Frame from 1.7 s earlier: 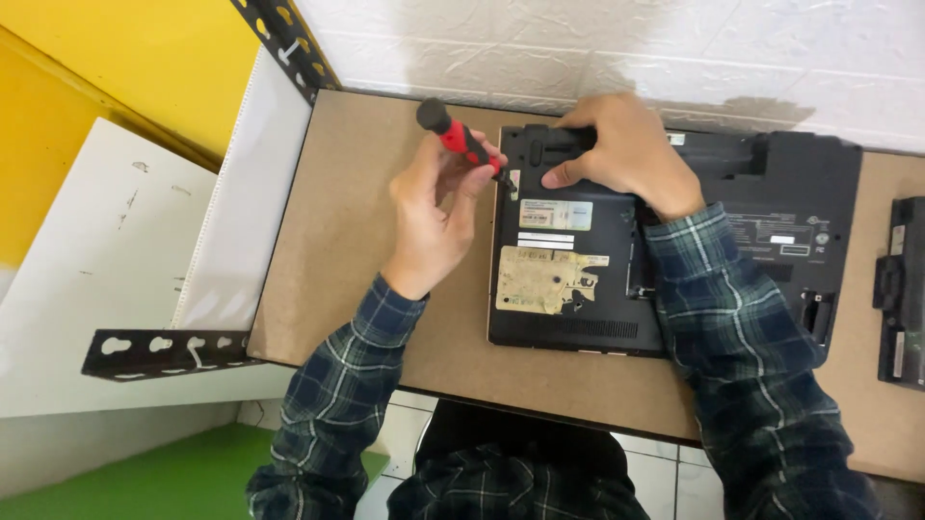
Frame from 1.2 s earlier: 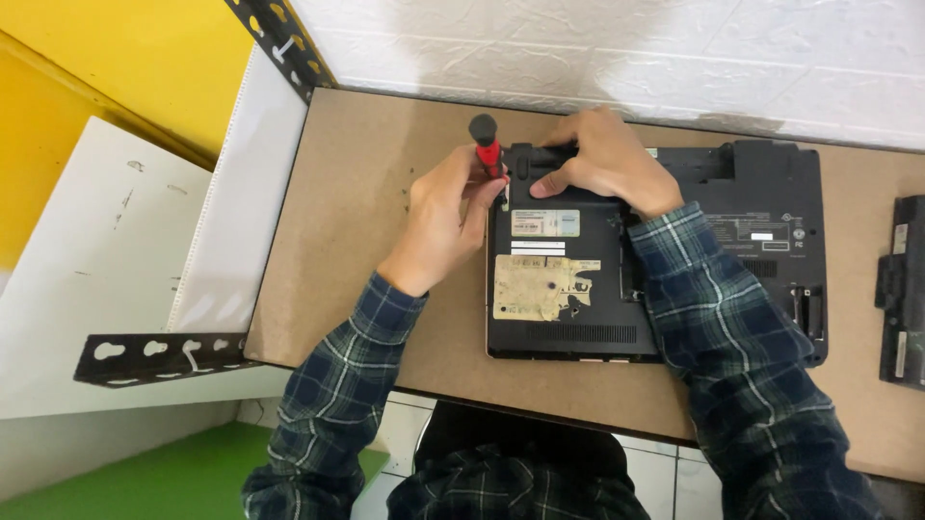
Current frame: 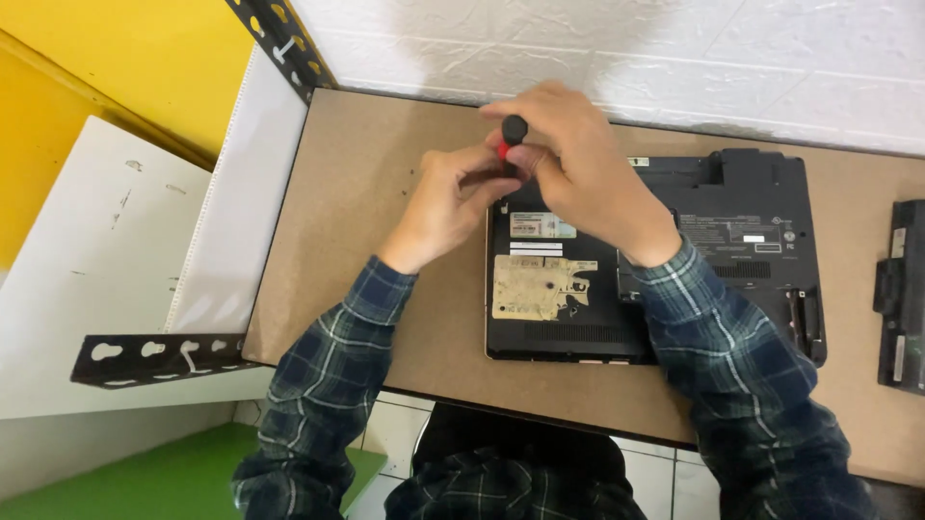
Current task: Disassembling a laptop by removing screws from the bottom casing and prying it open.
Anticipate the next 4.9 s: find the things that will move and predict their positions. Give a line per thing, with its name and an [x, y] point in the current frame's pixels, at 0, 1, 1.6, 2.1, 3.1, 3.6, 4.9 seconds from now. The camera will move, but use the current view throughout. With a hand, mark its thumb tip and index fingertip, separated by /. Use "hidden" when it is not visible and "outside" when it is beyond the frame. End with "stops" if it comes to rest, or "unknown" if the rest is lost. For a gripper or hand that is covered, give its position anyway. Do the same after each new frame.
left hand: [516, 180]/[524, 169] [517, 201]/[526, 171] [514, 187]/[517, 189] [518, 182]/[518, 185] [526, 180]/[520, 181] [526, 180]/[520, 169] [517, 175]/[532, 146]
right hand: [532, 146]/[480, 116] [525, 143]/[470, 103] [518, 147]/[470, 90] [495, 166]/[472, 84] [507, 150]/[486, 121] [508, 144]/[484, 113] [533, 135]/[487, 110]

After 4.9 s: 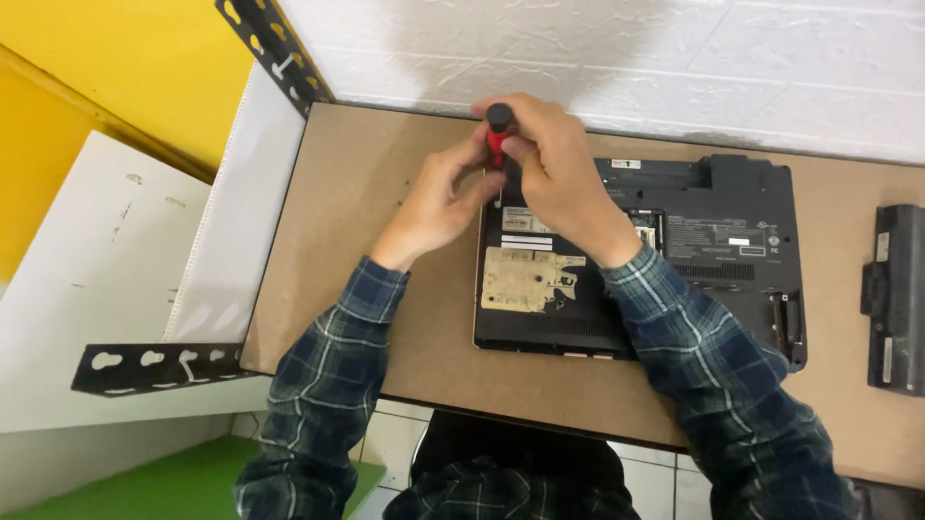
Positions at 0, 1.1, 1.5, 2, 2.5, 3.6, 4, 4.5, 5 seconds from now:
pink laptop with black underside: [639, 257] [639, 257] [639, 257] [639, 257] [635, 251] [647, 247] [671, 238] [663, 242] [658, 250]
red and black screwdriver: [497, 147] [430, 125] [387, 118] [339, 113] [429, 132] [387, 210] [454, 233] [467, 231] [454, 197]
tiny dark screw: hidden [486, 188] [468, 179] [429, 194] stops
left hand: [504, 177]/[518, 149] [474, 141]/[457, 133] [432, 122]/[417, 121] [380, 105]/[369, 112] [444, 144]/[452, 139] [425, 205]/[432, 204] [507, 270]/[510, 218] [509, 271]/[510, 221] [464, 212]/[478, 215]
right hand: [517, 138]/[473, 114] [513, 146]/[501, 137] [465, 187]/[461, 187] [451, 202]/[446, 185] [533, 174]/[560, 156] [539, 150]/[579, 152] [588, 117]/[622, 120] [573, 130]/[603, 133] [557, 151]/[590, 158]

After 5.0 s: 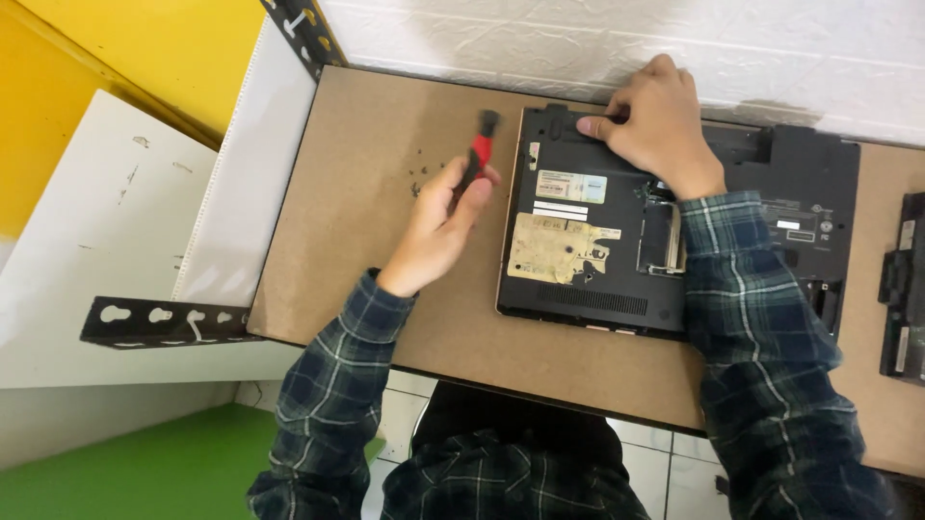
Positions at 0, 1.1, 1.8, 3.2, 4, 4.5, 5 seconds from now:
red and black screwdriver: [474, 165] [526, 228] [525, 231] [572, 232] [547, 300] [491, 193] [505, 201]
left hand: [484, 180]/[497, 184] [523, 239]/[524, 216] [515, 237]/[531, 228] [581, 247]/[583, 225] [542, 277]/[581, 272] [492, 211]/[528, 201] [517, 218]/[531, 209]
right hand: [577, 125]/[610, 133] [574, 137]/[609, 116] [574, 134]/[605, 104] stops

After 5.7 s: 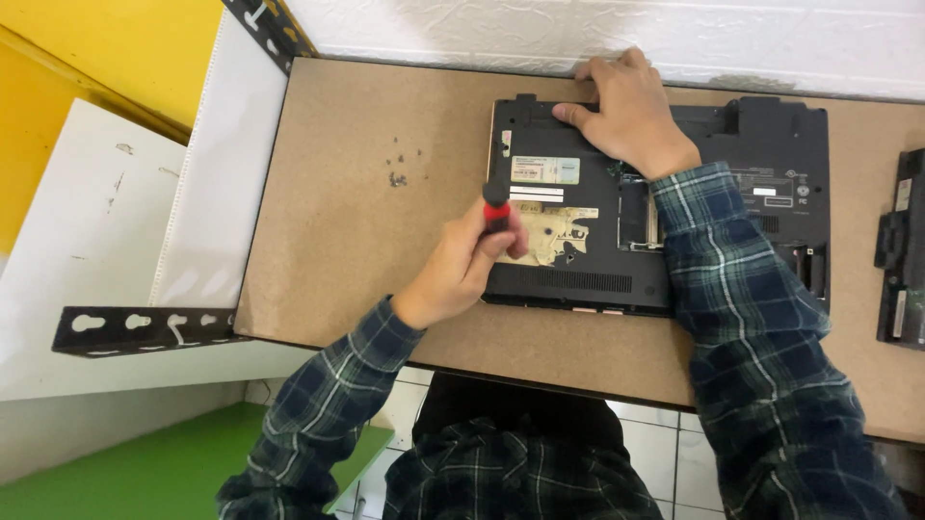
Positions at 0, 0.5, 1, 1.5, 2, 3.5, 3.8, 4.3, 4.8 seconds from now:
red and black screwdriver: [496, 218] [481, 211] [501, 212] [500, 219] [483, 249] [482, 241] [509, 234] [489, 222] [486, 227]
left hand: [510, 231]/[522, 235] [515, 228]/[504, 209] [498, 234]/[512, 205] [521, 230]/[503, 230] [514, 239]/[517, 230] [524, 251]/[497, 239] [514, 256]/[518, 231] [502, 237]/[498, 226] [496, 237]/[516, 217]
right hand: [555, 109]/[575, 75] [490, 204]/[518, 214] [467, 228]/[485, 215] [534, 200]/[481, 221] [475, 223]/[478, 225] [495, 209]/[468, 224] [476, 241]/[461, 186] [495, 203]/[444, 163] [517, 195]/[453, 213]

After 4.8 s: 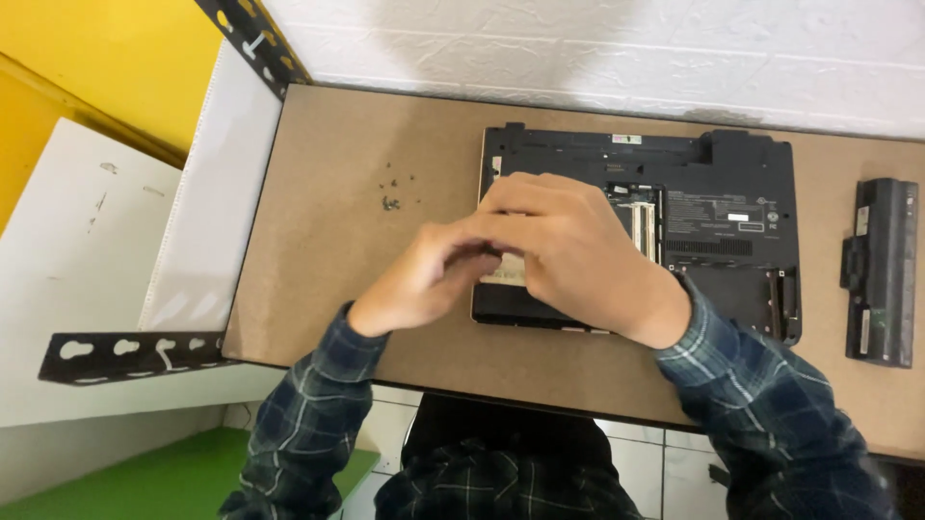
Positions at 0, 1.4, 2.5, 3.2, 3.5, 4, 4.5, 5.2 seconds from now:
pink laptop with black underside: [636, 231] [636, 231] [636, 231] [636, 231] [636, 231] [636, 231] [632, 242] [661, 212]
red and black screwdriver: [488, 248] [477, 249] [459, 217] [384, 176] [397, 183] [422, 228] [461, 338] [461, 338]
left hand: [497, 258]/[516, 239] [510, 242]/[476, 260] [489, 247]/[489, 231] [432, 196]/[427, 188] [430, 210]/[419, 193] [454, 263]/[445, 246] [495, 287]/[500, 254] [494, 314]/[484, 208]
right hand: [519, 219]/[460, 236] [443, 270]/[462, 200] [540, 214]/[528, 140] [477, 257]/[483, 259] [498, 219]/[495, 218] [729, 182]/[767, 160] [740, 178]/[757, 206] unknown

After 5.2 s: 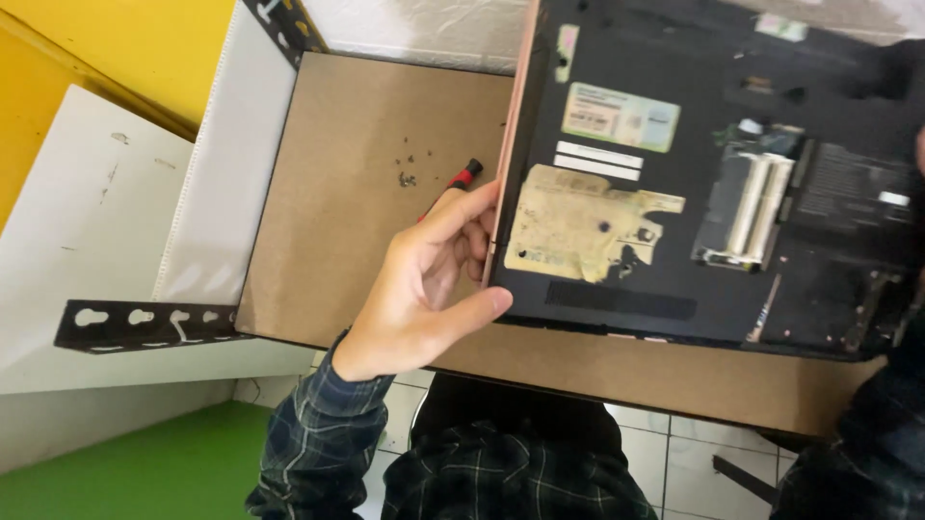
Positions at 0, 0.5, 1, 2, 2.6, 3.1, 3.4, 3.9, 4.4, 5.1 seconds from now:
pink laptop with black underside: [723, 181] [749, 180] [716, 186] [706, 177] [705, 198] [700, 246] [700, 244] [675, 278] [657, 275] [635, 292]
left hand: [511, 295]/[503, 183] [500, 305]/[493, 178] [525, 224]/[510, 170] [484, 234]/[468, 176] [466, 262]/[441, 216] [441, 203]/[494, 198] [461, 208]/[487, 196] [478, 201]/[501, 208] [479, 208]/[495, 209] [479, 213]/[503, 201]

